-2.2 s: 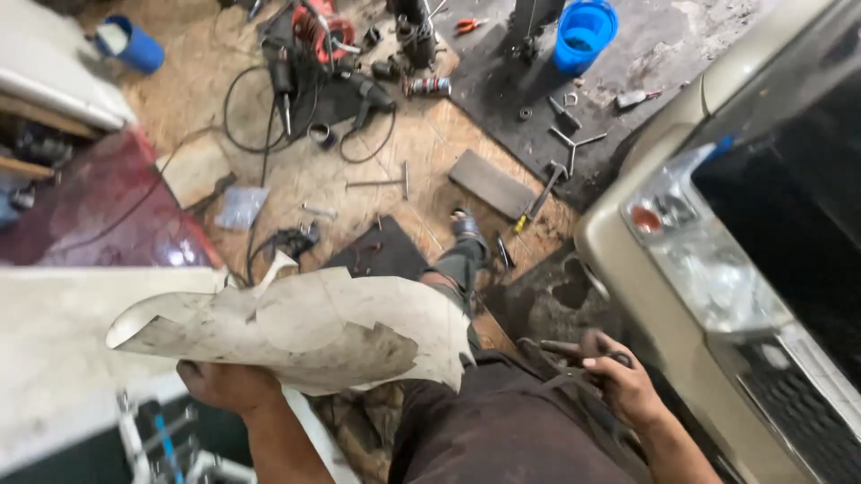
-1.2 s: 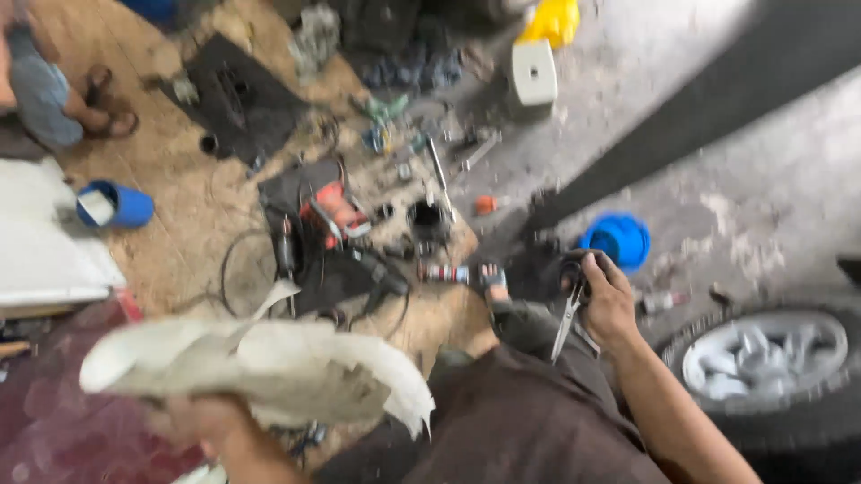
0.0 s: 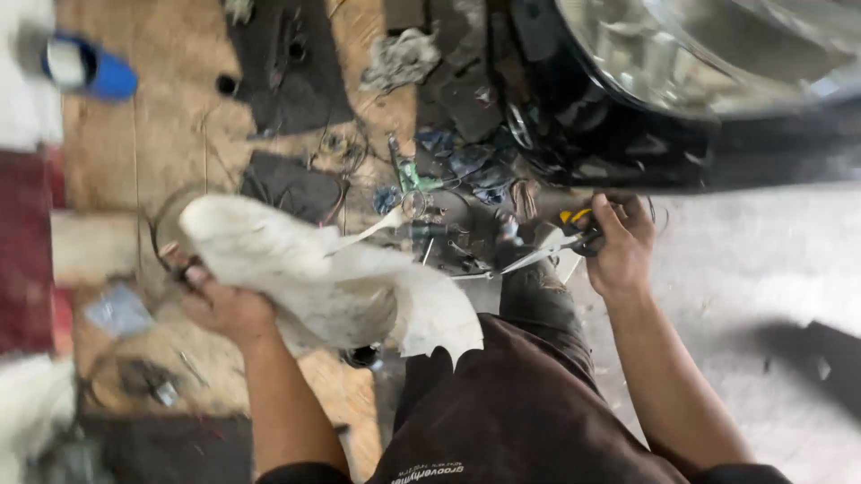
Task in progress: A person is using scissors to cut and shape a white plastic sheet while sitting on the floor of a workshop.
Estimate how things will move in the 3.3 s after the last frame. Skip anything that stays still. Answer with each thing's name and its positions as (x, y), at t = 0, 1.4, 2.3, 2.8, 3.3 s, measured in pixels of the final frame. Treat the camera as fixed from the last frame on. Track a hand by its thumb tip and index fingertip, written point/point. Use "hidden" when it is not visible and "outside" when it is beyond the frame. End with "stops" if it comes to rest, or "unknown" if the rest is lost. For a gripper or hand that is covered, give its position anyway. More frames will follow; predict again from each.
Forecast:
white plastic sheet: (330, 282) (422, 221) (460, 255) (451, 246) (417, 203)
black-handled metal scissors: (554, 247) hidden (456, 289) hidden hidden
left hand: (183, 259)/(180, 253) (431, 289)/(429, 293) (465, 278)/(459, 276) unknown
right hand: (598, 197)/(602, 196) (423, 212)/(419, 209) (459, 243)/(454, 234) (462, 236)/(451, 217) (434, 192)/(436, 172)

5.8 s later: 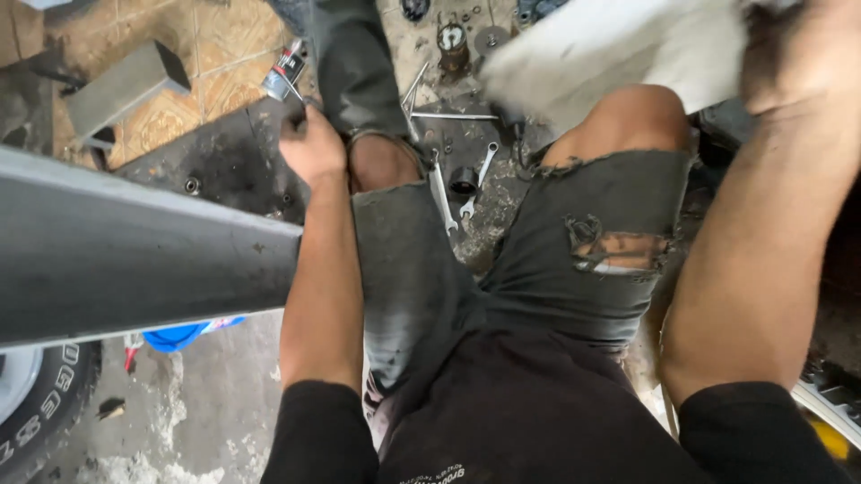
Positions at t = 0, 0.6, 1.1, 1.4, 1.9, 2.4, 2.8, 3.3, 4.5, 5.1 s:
white plastic sheet: hidden (605, 20) (531, 64) (519, 64) (529, 15) (536, 45) (532, 50) (532, 59) (528, 62) (530, 67)
black-handled metal scissors: (296, 101) (520, 211) (509, 157) (500, 154) (498, 102) (509, 137) (507, 134) (508, 149) (505, 146) (511, 154)
left hand: (308, 112)/(309, 104) (527, 248)/(518, 204) (513, 171)/(513, 157) (503, 164)/(503, 153) (498, 126)/(507, 108) (505, 155)/(511, 145) (503, 155)/(508, 143) (502, 171)/(509, 153) (505, 171)/(511, 150) (512, 176)/(514, 157)

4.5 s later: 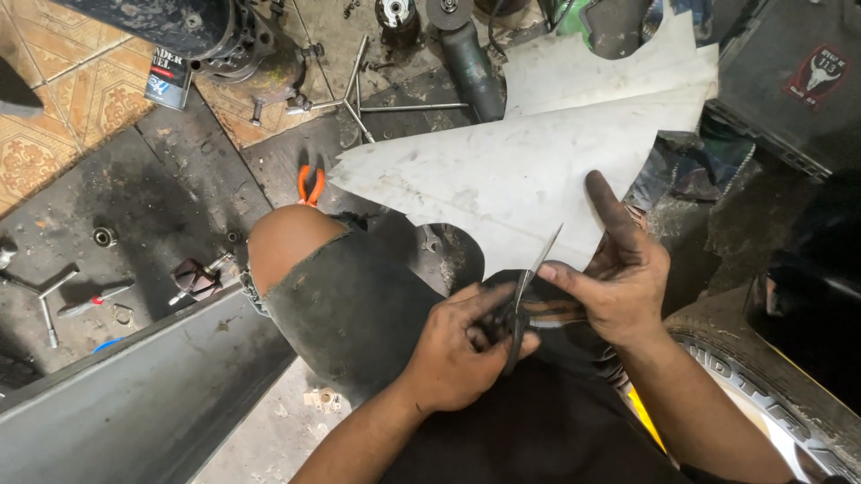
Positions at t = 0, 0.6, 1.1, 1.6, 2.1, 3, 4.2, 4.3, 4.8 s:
white plastic sheet: (538, 161) (538, 160) (526, 151) (533, 157) (531, 159) (592, 225) (567, 163) (536, 142) (525, 139)
black-handled metal scissors: (525, 289) (531, 292) (524, 284) (525, 298) (521, 298) (394, 336) (414, 108) (441, 197) (341, 168)
left hand: (534, 341)/(530, 285) (541, 337)/(533, 290) (532, 327)/(528, 274) (534, 341)/(533, 301) (531, 347)/(527, 291) (397, 358)/(398, 300) (466, 122)/(415, 86) (461, 182)/(407, 145) (370, 167)/(321, 139)
right hand: (545, 272)/(597, 183) (546, 274)/(601, 185) (542, 266)/(597, 179) (544, 279)/(598, 194) (543, 283)/(602, 191) (626, 358)/(638, 279) (548, 233)/(601, 138) (522, 249)/(593, 126) (502, 316)/(493, 242)

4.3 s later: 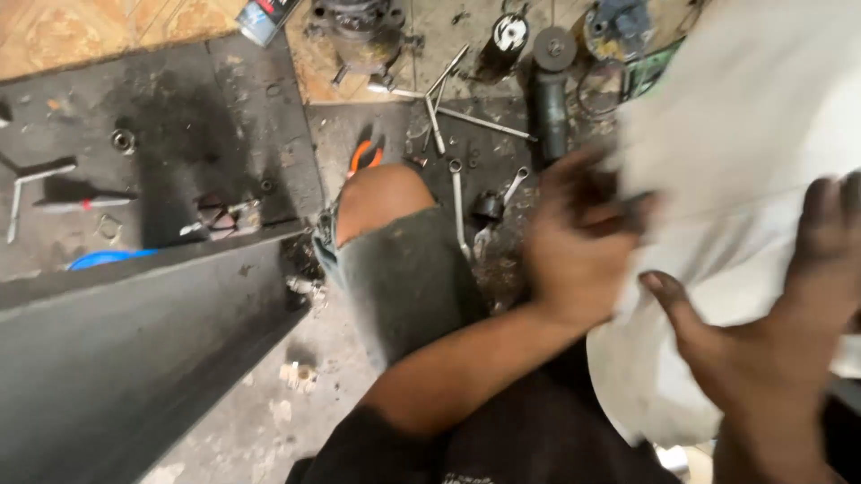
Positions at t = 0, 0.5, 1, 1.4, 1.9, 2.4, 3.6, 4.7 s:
white plastic sheet: (733, 188) (672, 184) outside outside (846, 50) (813, 111) (676, 196) (659, 202)
black-handled metal scissors: (622, 208) (488, 156) outside outside outside (854, 163) (612, 328) (632, 320)
left hand: (654, 201)/(603, 156) (516, 163)/(481, 124) outside outside outside (803, 117)/(841, 102) (623, 364)/(612, 318) (644, 354)/(628, 331)
right hand: (659, 274)/(776, 191) (577, 331)/(603, 262) outside outside outside (720, 223)/(782, 180) (642, 317)/(680, 253) (638, 325)/(671, 261)

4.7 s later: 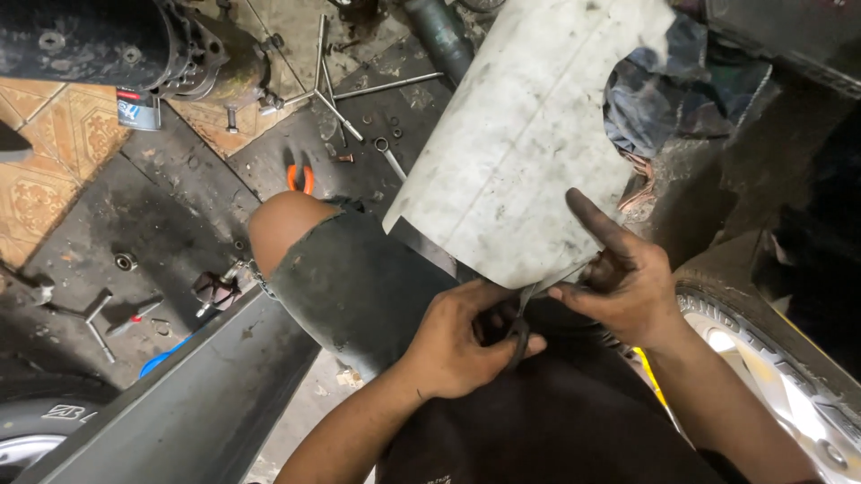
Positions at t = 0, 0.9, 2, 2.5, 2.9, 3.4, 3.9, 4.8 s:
white plastic sheet: (531, 141) (580, 146) (517, 209) (500, 214) outside (472, 141) (488, 128) (450, 157)
black-handled metal scissors: (525, 302) (490, 338) (414, 112) (386, 118) outside (321, 272) (358, 300) (394, 292)
left hand: (540, 341)/(527, 314) (490, 392)/(492, 327) (437, 155)/(417, 84) (416, 144)/(376, 94) (64, 239)/outside (374, 276)/(308, 230) (417, 294)/(351, 266) (460, 302)/(404, 268)
right hand: (552, 291)/(573, 200) (667, 286)/(674, 228) (643, 126)/(663, 111) (511, 80)/outside outside (556, 284)/(536, 293) (572, 246)/(581, 233) (492, 286)/(507, 221)

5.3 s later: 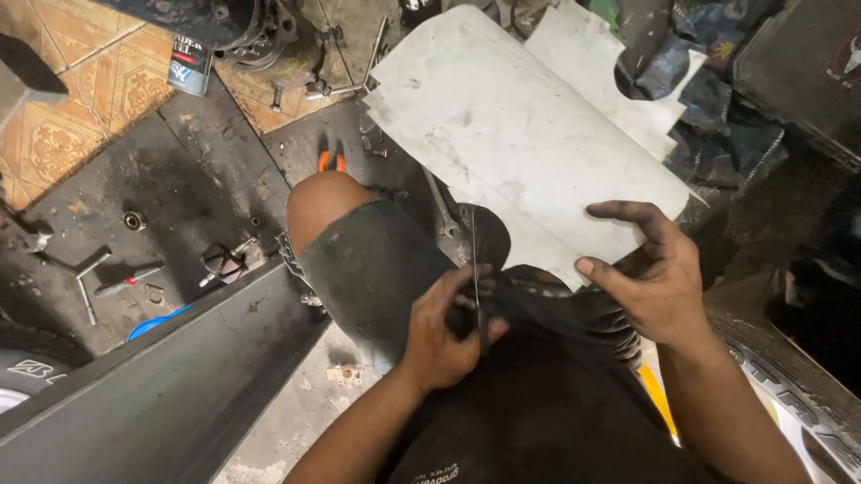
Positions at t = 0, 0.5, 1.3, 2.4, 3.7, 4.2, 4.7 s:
white plastic sheet: (525, 141) (547, 126) (491, 166) (583, 162) (540, 170) (523, 148) (529, 144)
black-handled metal scissors: (476, 289) (507, 307) (511, 263) (437, 298) (355, 222) (468, 281) (501, 293)
left hand: (505, 320)/(482, 269) (532, 346)/(506, 298) (515, 311)/(507, 245) (460, 306)/(446, 273) (395, 212)/(335, 198) (522, 305)/(461, 254) (525, 287)/(482, 248)
right hand: (580, 261)/(601, 215) (508, 225)/(549, 162) (500, 332)/(489, 321) (706, 161)/(723, 156) (583, 334)/(597, 285) (546, 292)/(562, 240) (551, 291)/(567, 238)

